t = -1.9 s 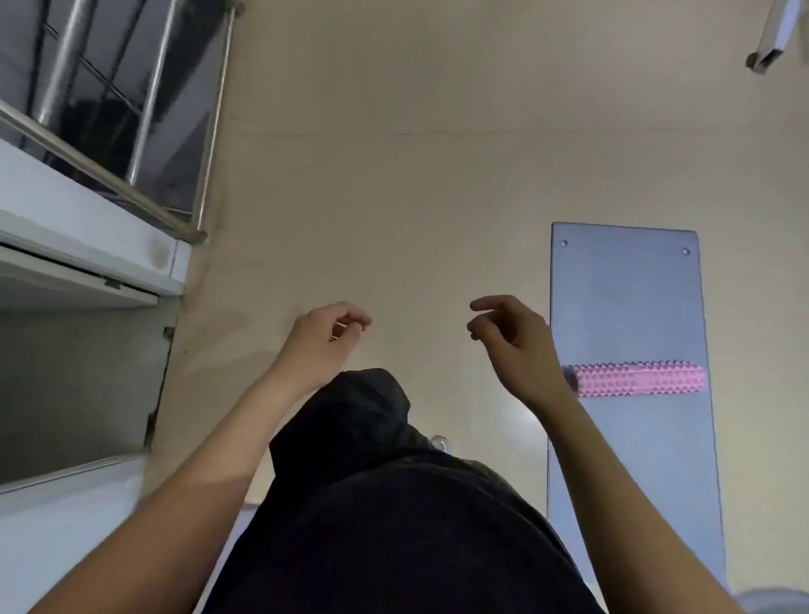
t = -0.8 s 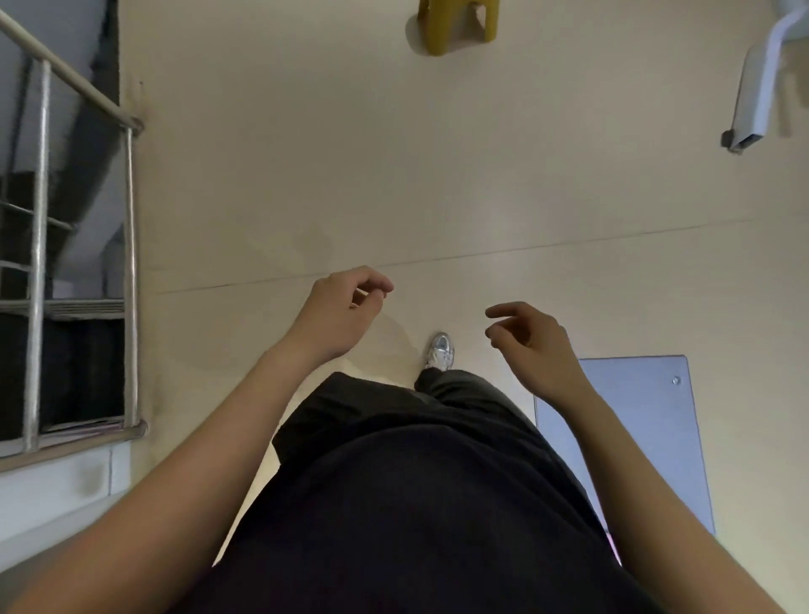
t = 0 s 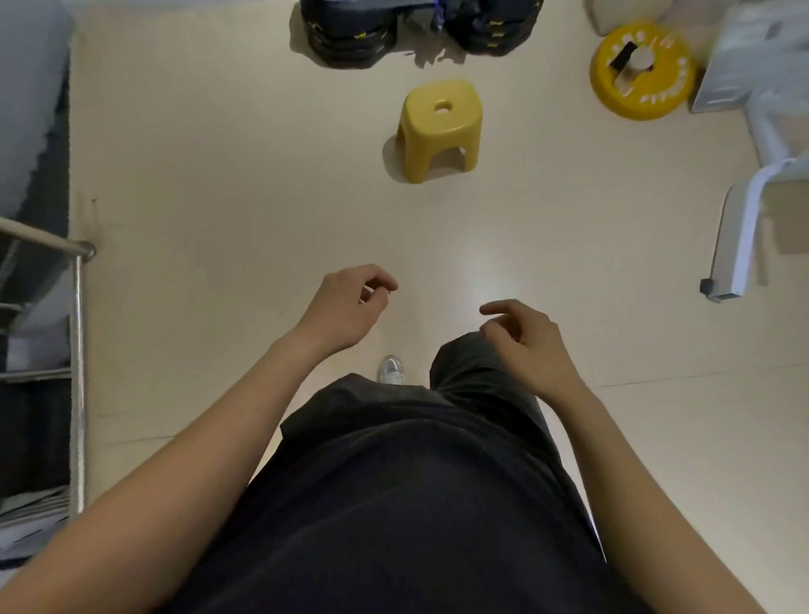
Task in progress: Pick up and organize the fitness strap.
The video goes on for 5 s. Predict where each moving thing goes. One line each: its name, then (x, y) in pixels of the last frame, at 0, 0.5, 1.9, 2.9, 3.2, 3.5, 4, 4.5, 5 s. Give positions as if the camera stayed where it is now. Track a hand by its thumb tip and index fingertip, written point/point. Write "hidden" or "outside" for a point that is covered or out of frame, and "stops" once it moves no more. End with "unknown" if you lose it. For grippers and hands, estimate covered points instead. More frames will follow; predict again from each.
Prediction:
left hand: (382, 290)/(397, 290) (451, 45)/(464, 49) outside outside outside outside outside outside outside
right hand: (490, 327)/(479, 312) (552, 64)/(539, 57) outside outside outside outside outside outside outside

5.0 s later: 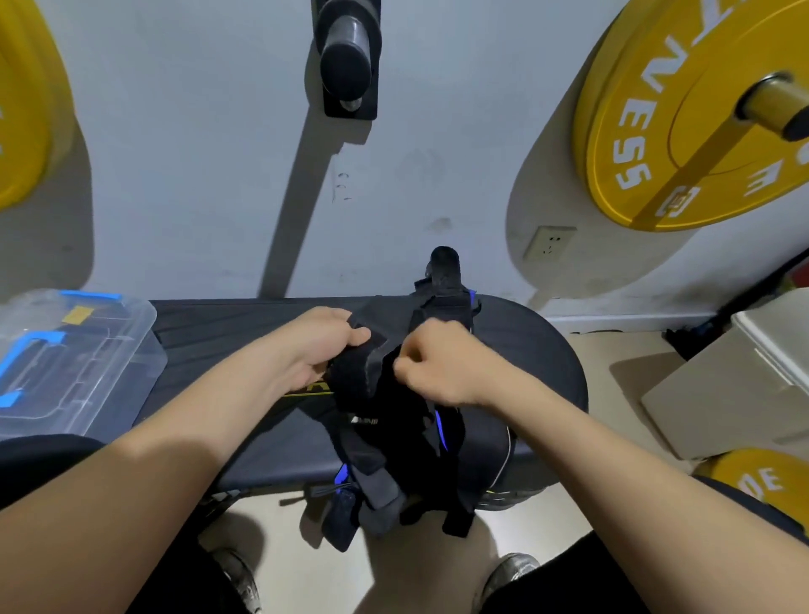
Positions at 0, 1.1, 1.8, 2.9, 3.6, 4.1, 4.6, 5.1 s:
black wrist wrap strap with white logo: (369, 367) (307, 315) (262, 378) (243, 414) (276, 361) stops
bundle of black and blue straps: (417, 424) (430, 408) (424, 410) (426, 410) (418, 407) (435, 390) (439, 404) (429, 409)
left hand: (361, 340)/(372, 343) (275, 255)/(314, 260) (292, 283)/(302, 298) (251, 337)/(240, 301) (336, 347)/(318, 352) (425, 349)/(413, 303) (463, 311)/(448, 305) (389, 270)/(398, 283)
right hand: (401, 363)/(422, 376) (474, 308)/(463, 293) (362, 385)/(366, 326) (437, 304)/(420, 301) (420, 384)/(412, 344) (487, 293)/(465, 268) (490, 330)/(479, 296) (483, 371)/(490, 336)

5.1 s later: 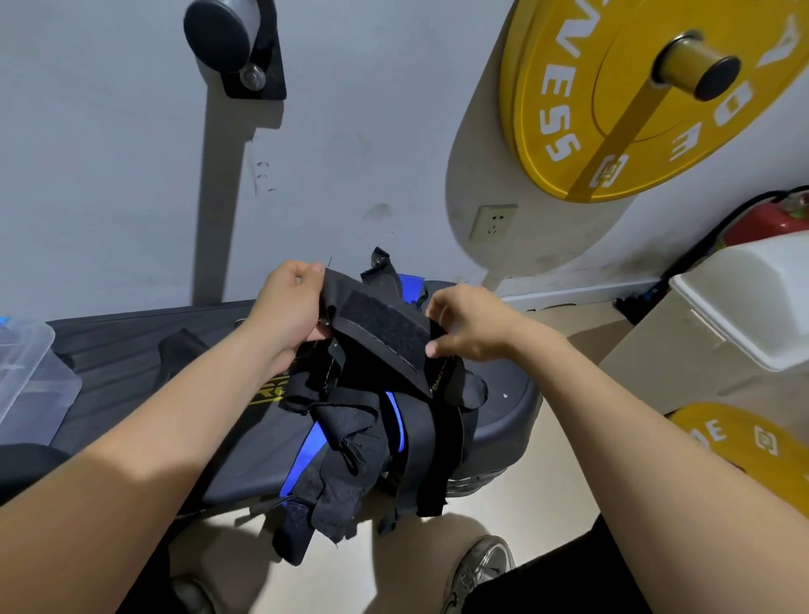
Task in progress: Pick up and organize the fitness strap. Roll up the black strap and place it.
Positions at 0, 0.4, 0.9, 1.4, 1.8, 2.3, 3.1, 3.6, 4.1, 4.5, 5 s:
black wrist wrap strap with white logo: (181, 354) (181, 354) (181, 354) (181, 354) (181, 354) (181, 354) (181, 354) (181, 354) (181, 354) (181, 354) (124, 453)
black wrist wrap strap with white logo: hidden hidden hidden (354, 414) (344, 396) (361, 383) (403, 274) (416, 230) (300, 347) (253, 467) (269, 508)
bundle of black and blue straps: (379, 405) (383, 398) (376, 381) (379, 393) (383, 399) (391, 419) (391, 415) (371, 416) (291, 545) (104, 497) (104, 497)
left hand: (315, 262)/(328, 275) (350, 304)/(348, 329) (336, 438)/(342, 442) (303, 386)/(333, 363) (344, 372)/(335, 382) (338, 349)/(331, 364) (384, 382)/(377, 353) (345, 279)/(348, 313) (241, 464)/(242, 440) (127, 613)/(130, 588) (188, 439)/(153, 417)
right hand: (426, 360)/(431, 323) (473, 313)/(472, 312) (388, 473)/(357, 380) (390, 394)/(385, 402) (377, 390)/(381, 353) (382, 365)/(390, 367) (443, 213)/(431, 217) (452, 222)/(452, 198) (279, 295)/(260, 270) (209, 419)/(208, 422) (221, 441)/(247, 455)

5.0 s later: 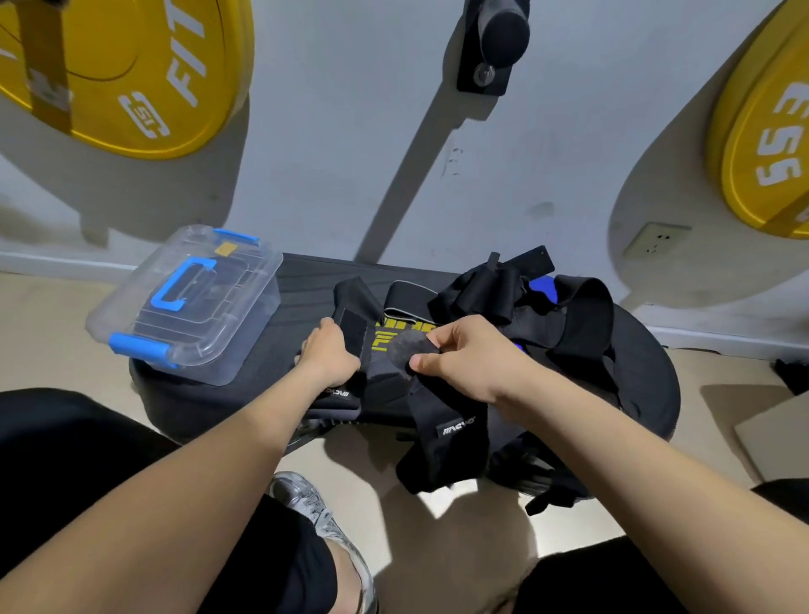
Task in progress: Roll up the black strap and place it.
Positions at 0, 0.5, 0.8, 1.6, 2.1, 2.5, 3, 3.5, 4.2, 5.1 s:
black wrist wrap strap with white logo: (350, 348) (369, 332) (347, 299) (361, 279) (392, 222) (369, 255) (344, 261) (338, 253) (312, 253) (330, 239)
black wrist wrap strap with white logo: (442, 424) (457, 421) (459, 408) (432, 371) (438, 369) (425, 313) (420, 272) (381, 284) (375, 251) (362, 187)
left hand: (356, 363)/(332, 339) (377, 309)/(380, 304) (344, 255)/(354, 244) (332, 221)/(384, 199) (423, 246)/(395, 244) (380, 216)/(396, 222) (382, 173)/(393, 196) (343, 135)/(359, 148) (274, 137)/(292, 152) (324, 167)/(341, 166)
right hand: (415, 361)/(431, 378) (414, 340)/(442, 353) (412, 319)/(404, 324) (342, 243)/(383, 265) (410, 217)/(434, 233) (448, 174)/(449, 160) (432, 125)/(450, 106) (369, 172)/(362, 212) (348, 210)/(359, 227) (363, 182)/(348, 156)

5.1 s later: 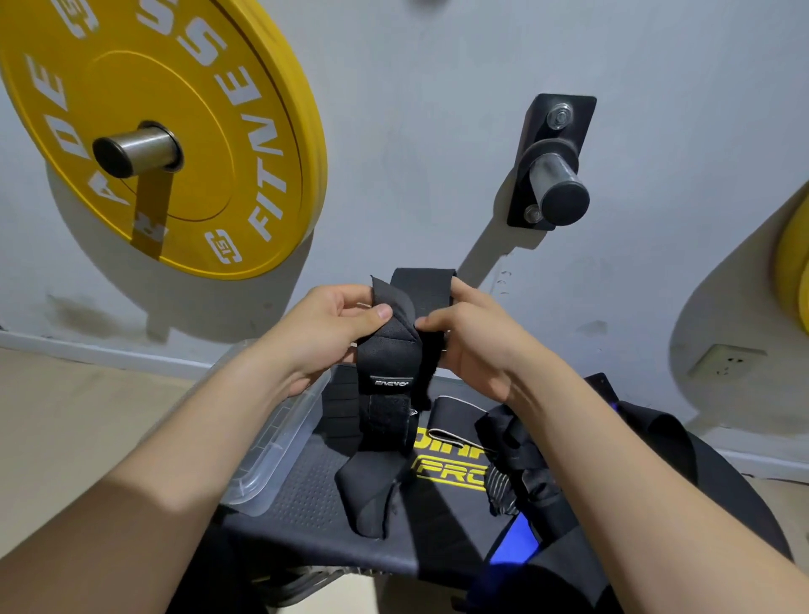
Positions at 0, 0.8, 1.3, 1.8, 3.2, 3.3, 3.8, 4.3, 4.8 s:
black wrist wrap strap with white logo: (386, 380) (398, 381) (419, 371) (394, 389) (411, 536) (416, 518) (419, 478) (416, 457) (414, 427)
black wrist wrap strap with white logo: (420, 329) (413, 362) (419, 371) (400, 389) (411, 536) (416, 518) (419, 478) (416, 457) (414, 427)
left hand: (384, 311)/(400, 308) (418, 340)/(423, 341) (389, 316)/(402, 268) (372, 296)/(389, 302) (419, 513)/(426, 520) (415, 517)/(399, 524) (394, 497)/(391, 491) (376, 397)/(383, 400) (409, 315)/(412, 310)
right hand: (421, 324)/(407, 298) (427, 302)/(424, 273) (449, 279)/(441, 276) (404, 330)/(403, 337) (494, 364)/(486, 349) (475, 366)/(470, 354) (440, 379)/(435, 355) (445, 348)/(443, 328) (430, 307)/(429, 322)

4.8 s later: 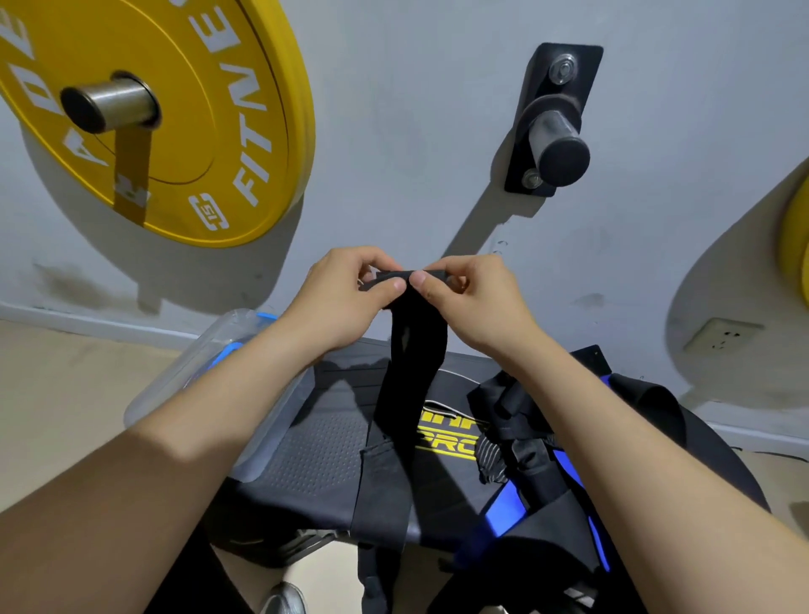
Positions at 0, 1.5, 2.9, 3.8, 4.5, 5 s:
black wrist wrap strap with white logo: (402, 392) (403, 371) (407, 393) (398, 386) (396, 386) (399, 376)
black wrist wrap strap with white logo: (402, 392) (403, 371) (407, 393) (398, 386) (396, 386) (399, 376)
left hand: (397, 279)/(401, 275) (408, 267)/(406, 254) (398, 283)/(402, 303) (400, 284)/(405, 278) (402, 282)/(413, 292) (406, 283)/(412, 281)
right hand: (420, 272)/(419, 287) (426, 277)/(426, 259) (413, 303)/(406, 290) (416, 296)/(414, 281) (409, 297)/(416, 282) (409, 301)/(427, 274)

